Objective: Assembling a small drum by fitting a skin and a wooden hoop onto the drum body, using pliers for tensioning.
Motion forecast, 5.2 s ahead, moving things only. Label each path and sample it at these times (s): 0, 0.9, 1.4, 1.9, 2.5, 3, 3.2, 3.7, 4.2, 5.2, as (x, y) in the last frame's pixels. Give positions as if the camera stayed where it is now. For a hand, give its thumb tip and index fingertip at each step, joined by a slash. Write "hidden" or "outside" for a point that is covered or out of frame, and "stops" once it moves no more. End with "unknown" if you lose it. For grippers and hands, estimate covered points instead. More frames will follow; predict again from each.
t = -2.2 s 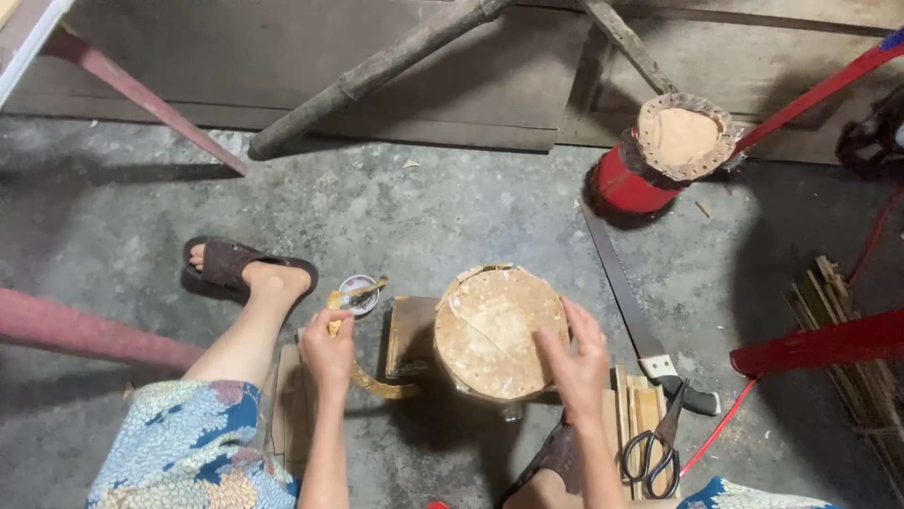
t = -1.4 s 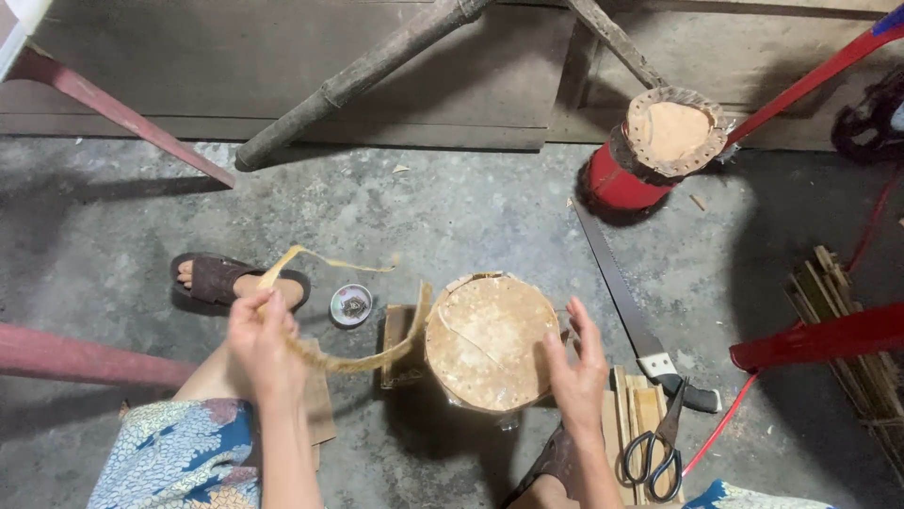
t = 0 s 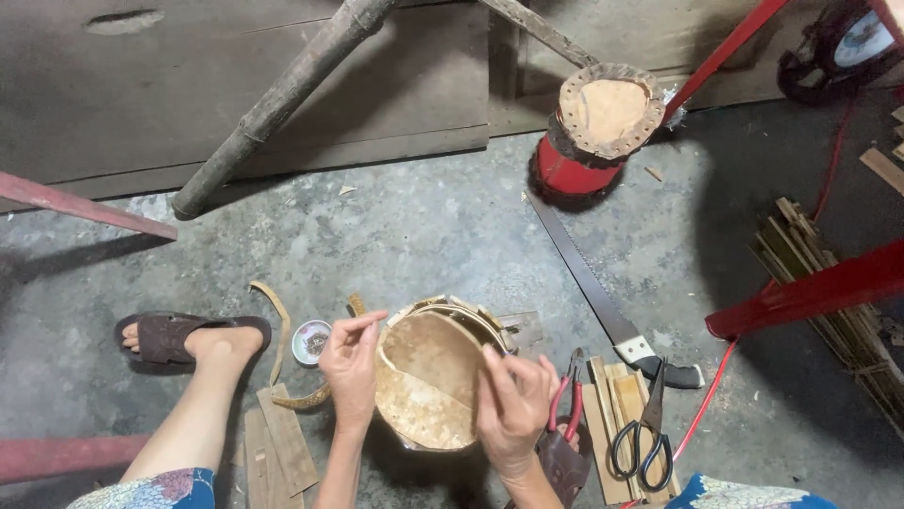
round tan drum skin: (429, 379) (446, 373) (446, 376) (444, 378) (448, 376) (449, 375) (450, 372) (460, 365) (450, 366) (445, 370)
left hand: (376, 328)/(376, 323) (424, 315)/(426, 312) (423, 315)/(430, 311) (421, 313)/(429, 310) (424, 302)/(425, 299) (421, 302)/(424, 302) (418, 301)/(421, 299) (401, 348)/(405, 349) (399, 368)/(403, 374) (373, 390)/(375, 374)
right hand: (481, 369)/(484, 349) (489, 354)/(498, 327) (493, 353)/(501, 331) (498, 357)/(502, 335) (461, 315)/(469, 307) (467, 312)/(469, 307) (465, 310)/(469, 294) (469, 307)/(468, 295) (475, 306)/(469, 292) (471, 440)/(467, 421)

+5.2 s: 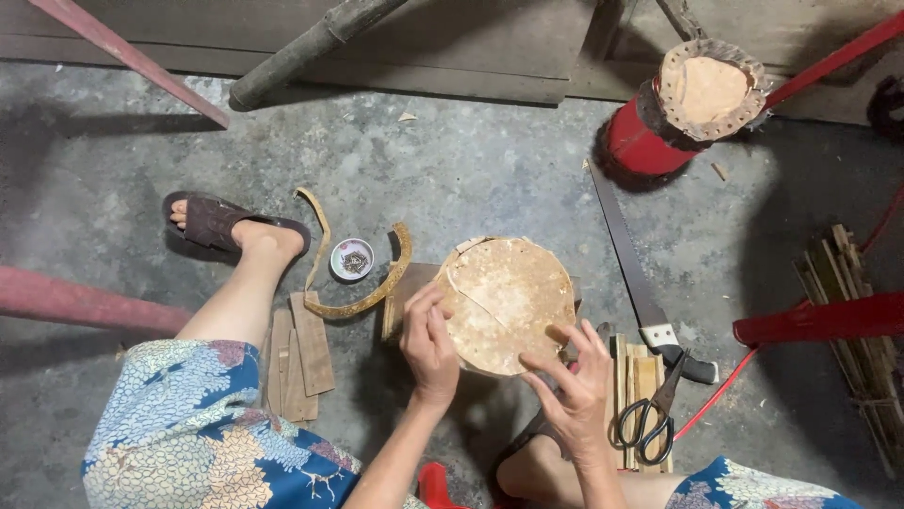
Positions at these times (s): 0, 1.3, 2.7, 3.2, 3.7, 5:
left hand: (437, 308)/(443, 294) (446, 305)/(448, 286) (444, 301)/(441, 289) (482, 258)/(487, 251) (528, 252)/(534, 247) (349, 268)/(352, 266)
right hand: (521, 375)/(523, 357) (548, 263)/(553, 252) (549, 258)/(546, 246) (543, 256)/(543, 250) (546, 258)/(544, 251) (543, 265)/(542, 259)

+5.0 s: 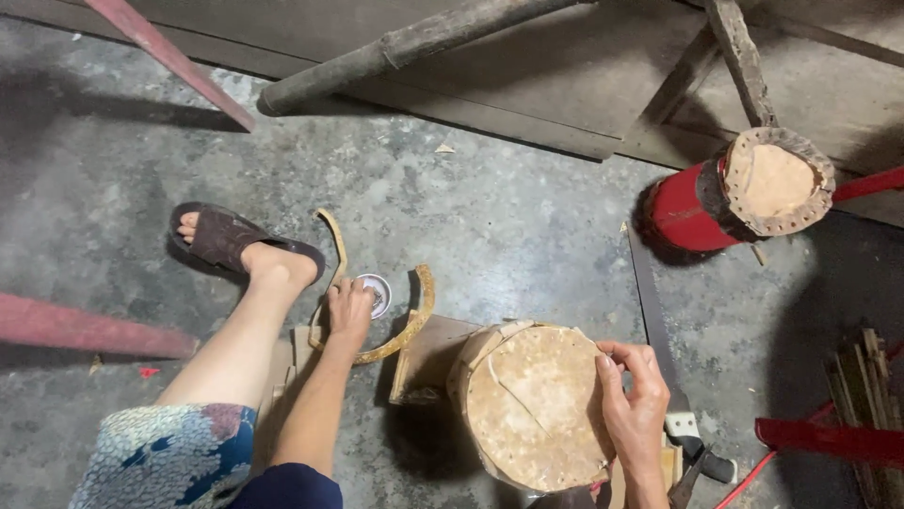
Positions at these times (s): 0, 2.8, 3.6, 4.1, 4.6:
round tan drum skin: (541, 404) (550, 409) (557, 419) stops
left hand: (362, 300)/(365, 298) (298, 259)/(312, 250) (595, 352)/(596, 349) (603, 350)/(603, 348) (605, 350)/(604, 349)

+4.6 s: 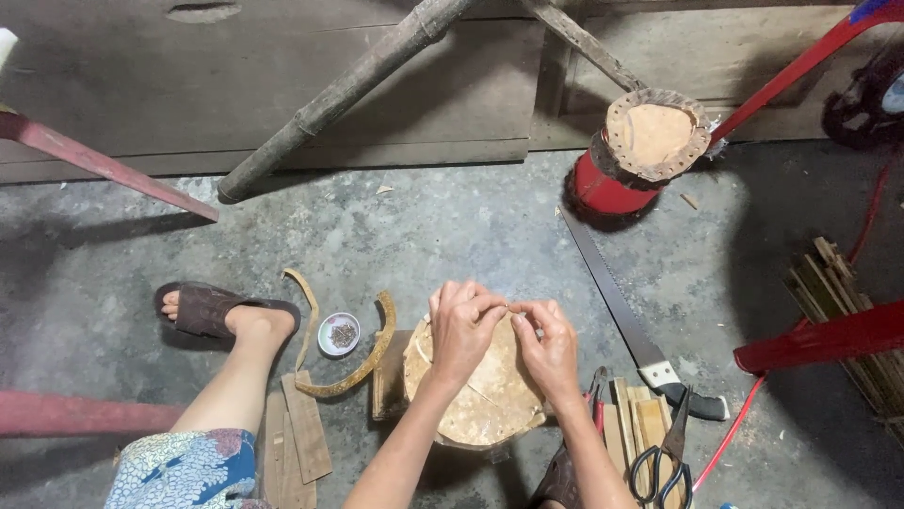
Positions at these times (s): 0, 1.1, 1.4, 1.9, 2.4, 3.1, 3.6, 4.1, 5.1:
red-handled pliers: (595, 403) (595, 403) (595, 403) (595, 403) (596, 403) (595, 365) (490, 365) (470, 368) (472, 362)
right hand: (514, 320)/(510, 311) (514, 321)/(510, 311) (513, 318)/(511, 307) (712, 374)/(712, 372) (570, 413)/(600, 417) (593, 389)/(609, 354) (523, 382)/(557, 332) (516, 383)/(546, 336) (515, 377)/(551, 333)

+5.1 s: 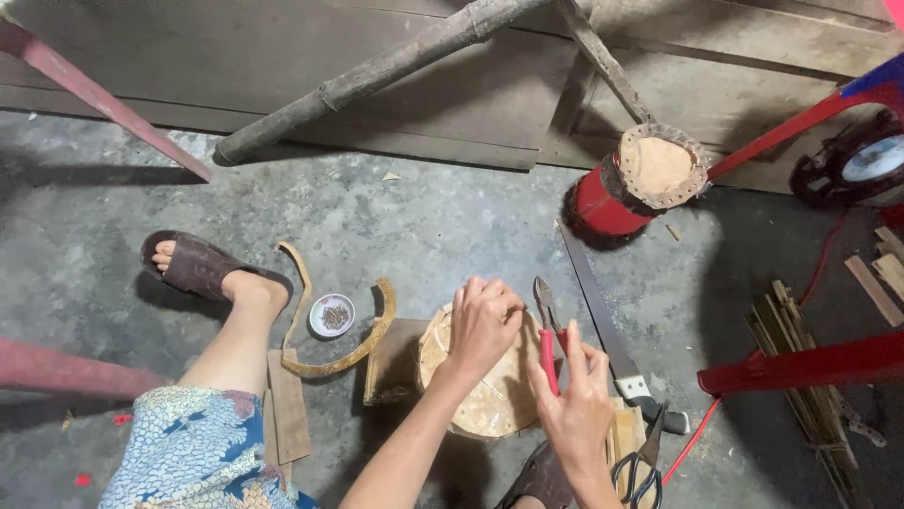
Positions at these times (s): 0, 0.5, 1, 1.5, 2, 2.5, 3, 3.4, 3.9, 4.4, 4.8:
red-handled pliers: (549, 332) (535, 335) (556, 331) (577, 348) (580, 353) (579, 344) (537, 336) (536, 328) (525, 332) (544, 330) (603, 353)
left hand: (516, 308)/(520, 309) (516, 307)/(519, 314) (514, 308)/(517, 314) (518, 306)/(517, 310) (501, 317)/(513, 299) (529, 310)/(527, 313) (513, 310)/(521, 315) (512, 308)/(523, 315) (512, 308)/(524, 314) (514, 305)/(523, 310) (458, 307)/(459, 284)
right hand: (533, 362)/(573, 324) (533, 356)/(556, 319) (545, 359)/(580, 320) (544, 373)/(588, 344) (534, 377)/(584, 347) (539, 379)/(582, 341) (520, 375)/(555, 333) (528, 371)/(559, 330) (532, 367)/(564, 328) (538, 365)/(575, 323) (591, 373)/(607, 345)

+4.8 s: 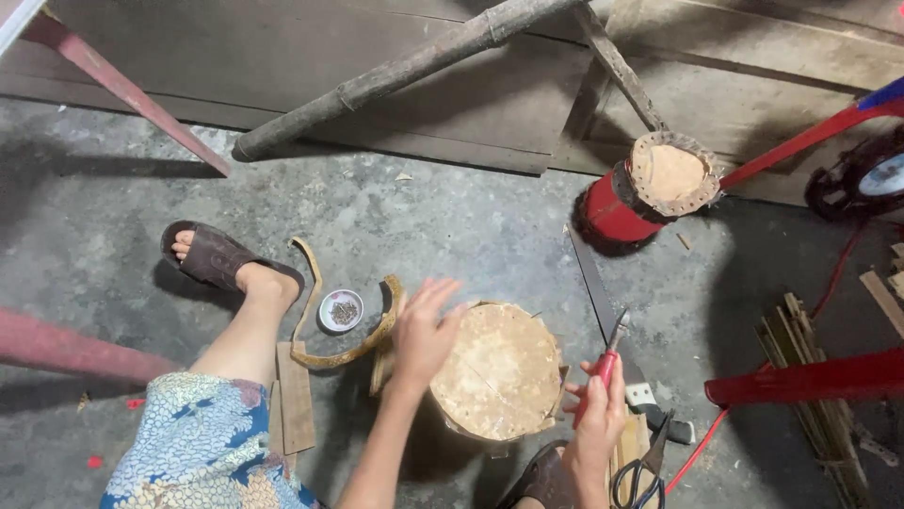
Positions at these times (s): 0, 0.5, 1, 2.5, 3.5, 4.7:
red-handled pliers: (607, 359) (601, 349) (596, 343) (591, 347) (579, 345) (577, 347)
left hand: (465, 308)/(466, 286) (472, 321)/(479, 305) (464, 311)/(476, 303) (457, 325)/(463, 326) (453, 335)/(458, 328) (526, 323)/(534, 316)
right hand: (595, 380)/(613, 353) (590, 372)/(604, 347) (579, 362)/(601, 340) (565, 361)/(595, 345) (553, 359)/(584, 342) (551, 362)/(584, 343)

